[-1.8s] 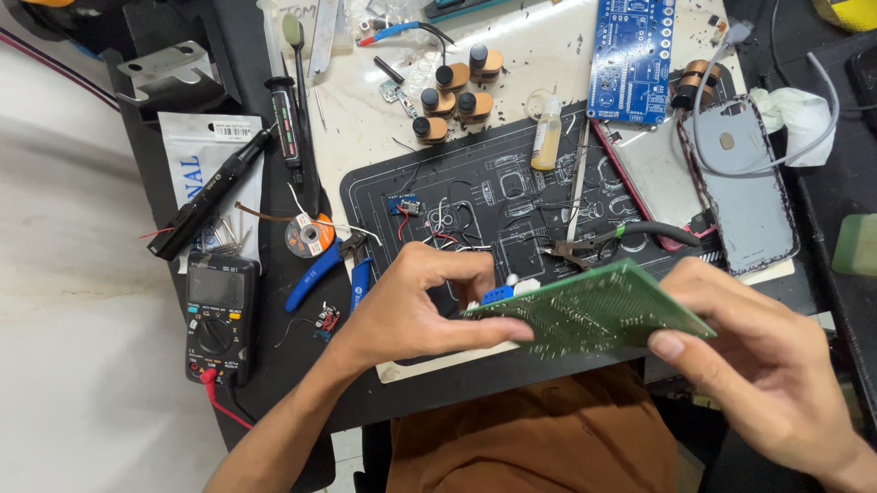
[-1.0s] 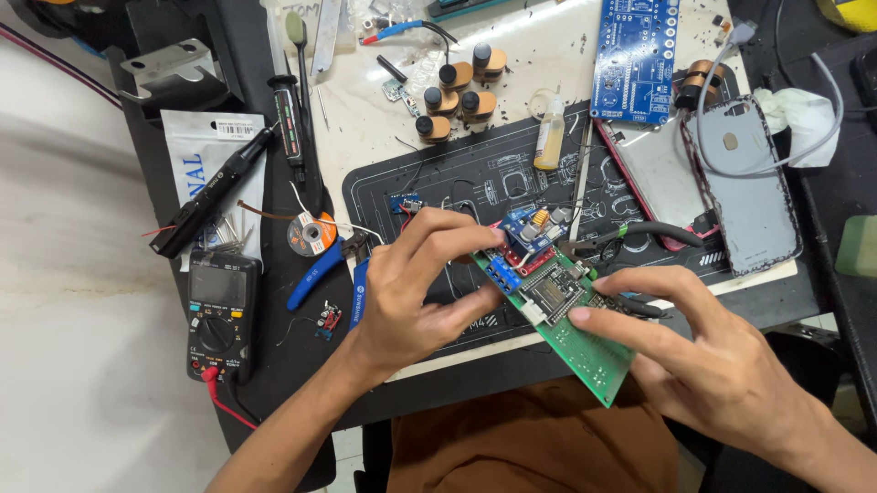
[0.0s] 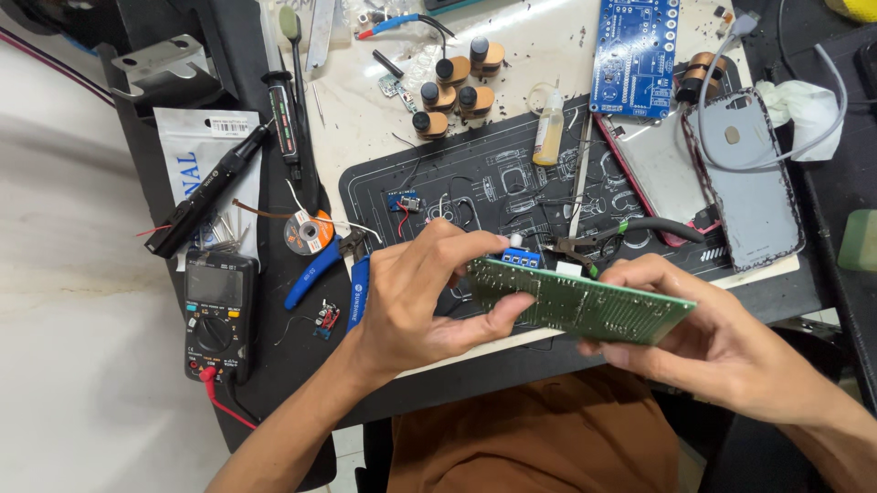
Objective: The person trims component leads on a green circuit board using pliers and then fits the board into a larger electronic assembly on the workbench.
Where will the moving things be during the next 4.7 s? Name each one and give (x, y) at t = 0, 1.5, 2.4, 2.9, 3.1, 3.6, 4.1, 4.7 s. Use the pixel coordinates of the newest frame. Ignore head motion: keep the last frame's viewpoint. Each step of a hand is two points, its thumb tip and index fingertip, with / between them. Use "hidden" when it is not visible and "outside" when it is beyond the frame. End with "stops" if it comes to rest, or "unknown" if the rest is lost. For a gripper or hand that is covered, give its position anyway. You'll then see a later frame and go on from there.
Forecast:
green circuit board with modules: (575, 299) (576, 334) (577, 330) (557, 309) (559, 313) (563, 305) (566, 300) (567, 280)
left hand: (526, 301)/(495, 244) (522, 330)/(500, 275) (522, 330)/(505, 272) (506, 277)/(506, 226) (488, 278)/(500, 235) (505, 274)/(508, 248) (497, 273)/(516, 264) (515, 285)/(541, 268)
right hand: (618, 357)/(597, 297) (637, 394)/(598, 309) (626, 388)/(590, 324) (630, 396)/(584, 352) (645, 406)/(586, 371) (636, 377)/(592, 324) (631, 354)/(585, 312) (611, 312)/(587, 283)

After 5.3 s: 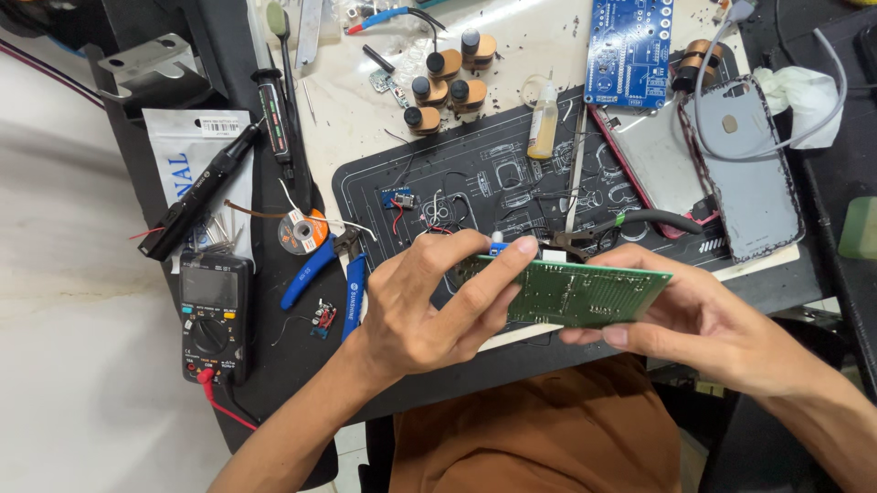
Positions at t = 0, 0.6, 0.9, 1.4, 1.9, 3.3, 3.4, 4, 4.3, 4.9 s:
green circuit board with modules: (565, 290) (560, 308) (561, 316) (568, 311) (556, 316) (557, 323) (579, 289) (583, 309) stops
left hand: (510, 278)/(524, 247) (509, 288)/(518, 244) (504, 301)/(518, 254) (501, 295)/(522, 254) (501, 272)/(517, 254) (488, 274)/(499, 266) (515, 283)/(519, 241) (522, 348)/(518, 295) (523, 360)/(517, 303) (508, 302)/(509, 280)
right hand: (612, 340)/(576, 291) (630, 360)/(588, 293) (631, 368)/(584, 306) (630, 388)/(576, 311) (613, 423)/(588, 330) (635, 403)/(616, 330) (670, 350)/(640, 295) (689, 280)/(635, 289) (686, 282)/(631, 288) (668, 377)/(643, 322)

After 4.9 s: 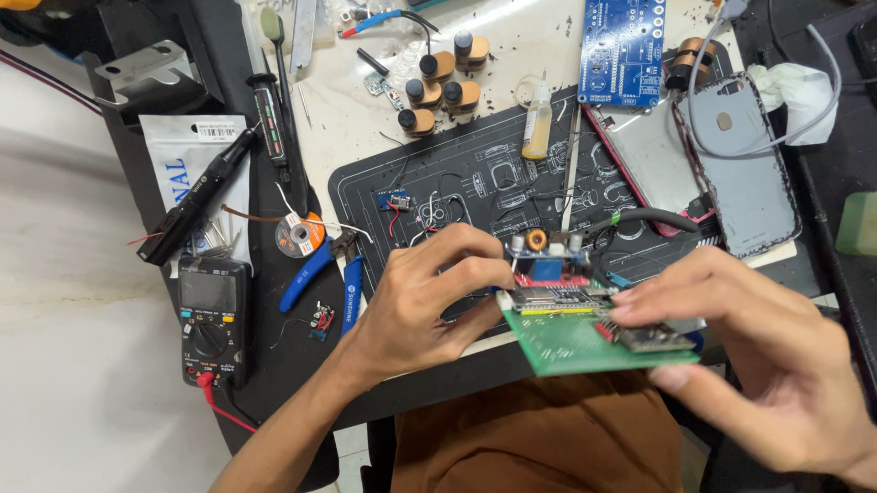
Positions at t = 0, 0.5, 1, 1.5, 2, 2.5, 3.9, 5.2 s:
green circuit board with modules: (578, 312) (551, 307) (558, 306) (574, 297) (574, 303) (573, 300) (569, 260) (556, 274)
left hand: (504, 301)/(503, 279) (482, 290)/(489, 284) (492, 275)/(498, 262) (511, 323)/(509, 250) (513, 340)/(505, 261) (516, 348)/(503, 262) (537, 375)/(519, 211) (516, 288)/(491, 230)
right hand: (664, 375)/(638, 320) (628, 389)/(596, 343) (634, 385)/(610, 326) (696, 290)/(637, 291) (696, 286)/(632, 294) (689, 276)/(624, 283) (691, 235)/(611, 230) (662, 310)/(623, 276)

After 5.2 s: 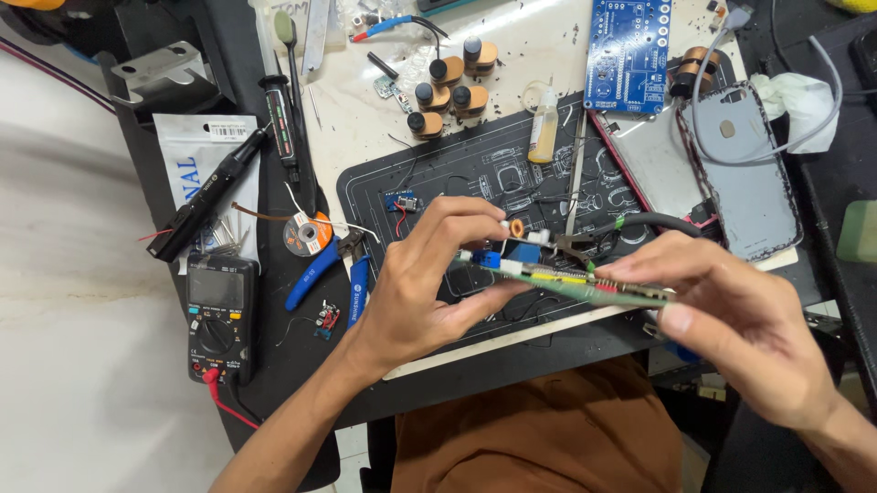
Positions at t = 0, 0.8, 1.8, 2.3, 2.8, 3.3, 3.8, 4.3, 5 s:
green circuit board with modules: (562, 278) (557, 300) (557, 290) (544, 301) (545, 311) (542, 303) (554, 304) (576, 287) (570, 304)
left hand: (522, 291)/(499, 233) (508, 290)/(495, 300) (511, 283)/(514, 279) (480, 284)/(482, 286) (493, 293)/(476, 294) (467, 278)/(473, 314) (494, 272)/(500, 280) (529, 306)/(528, 235) (510, 285)/(518, 283)
right hand: (667, 315)/(628, 281) (637, 350)/(610, 310) (628, 331)/(609, 291) (608, 367)/(588, 344) (611, 388)/(633, 364) (617, 393)/(666, 337) (636, 363)/(661, 306) (664, 293)/(643, 282) (659, 333)/(651, 289)

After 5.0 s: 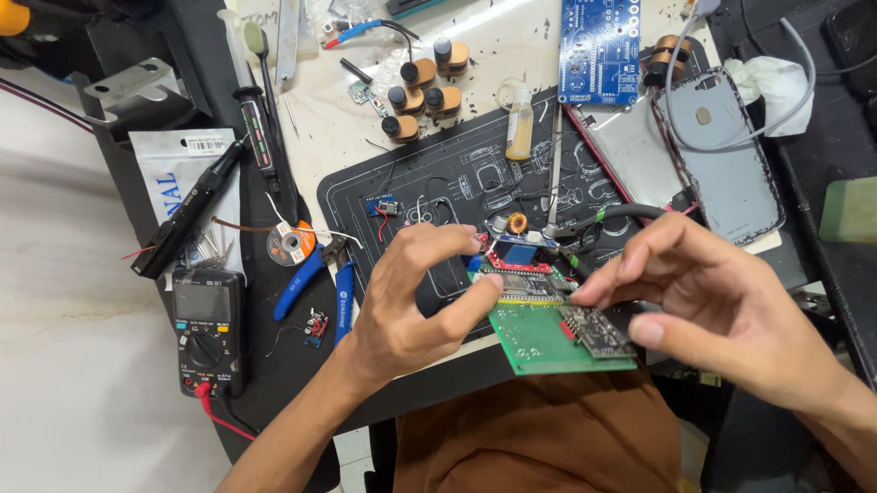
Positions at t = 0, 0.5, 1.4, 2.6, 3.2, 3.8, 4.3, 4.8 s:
green circuit board with modules: (548, 301) (541, 302) (557, 326) (531, 330) (531, 318) stops
left hand: (491, 285)/(494, 283) (486, 288)/(484, 284) (494, 301)/(500, 304) (490, 300)/(481, 295) (520, 311)/(493, 288) (523, 314)/(494, 290) stops
right hand: (639, 326)/(631, 281) (630, 373)/(626, 304) (651, 393)/(683, 328) (654, 378)/(676, 365) (647, 385)/(654, 352) (642, 402)/(641, 370) (642, 398)/(651, 370) (641, 391)/(648, 359)

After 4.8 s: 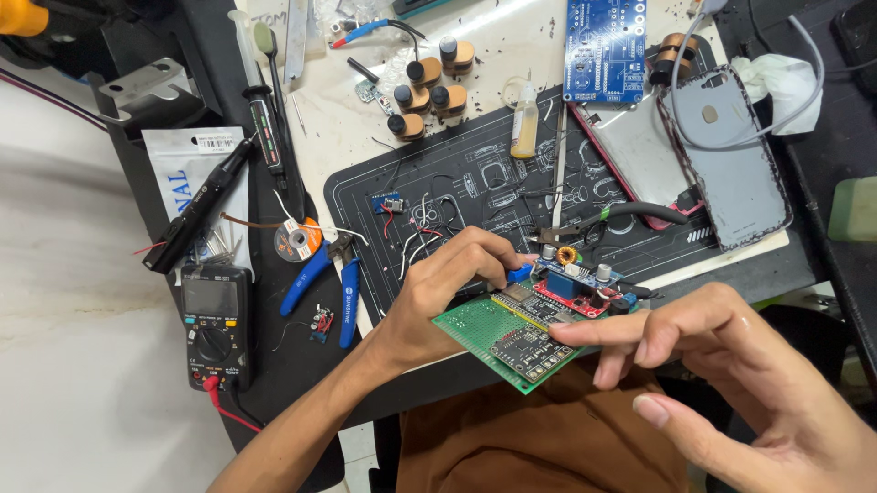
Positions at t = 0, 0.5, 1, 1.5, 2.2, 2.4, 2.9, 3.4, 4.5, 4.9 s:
green circuit board with modules: (533, 319) (534, 317) (535, 289) (540, 289) (535, 290) (527, 286) (524, 275) (519, 269) (448, 229) (472, 257)
pliers with black and green handles: (598, 227) (598, 227) (598, 227) (598, 227) (598, 227) (598, 227) (598, 227) (598, 227) (629, 234) (600, 273)
left hand: (525, 319)/(495, 286) (523, 316)/(493, 284) (510, 298)/(482, 264) (496, 285)/(478, 269) (502, 292)/(499, 314) (487, 278)/(508, 321) (503, 313)/(543, 325) (530, 347)/(505, 187) (473, 294)/(408, 164) (512, 325)/(436, 202)
right hand: (643, 390)/(650, 358) (646, 388)/(655, 357) (650, 339)/(658, 296) (647, 334)/(648, 297) (644, 301)/(631, 278) (645, 284)/(631, 259) (564, 366)/(552, 248) (576, 367)/(573, 230) (648, 287)/(667, 206) (591, 305)/(609, 251)

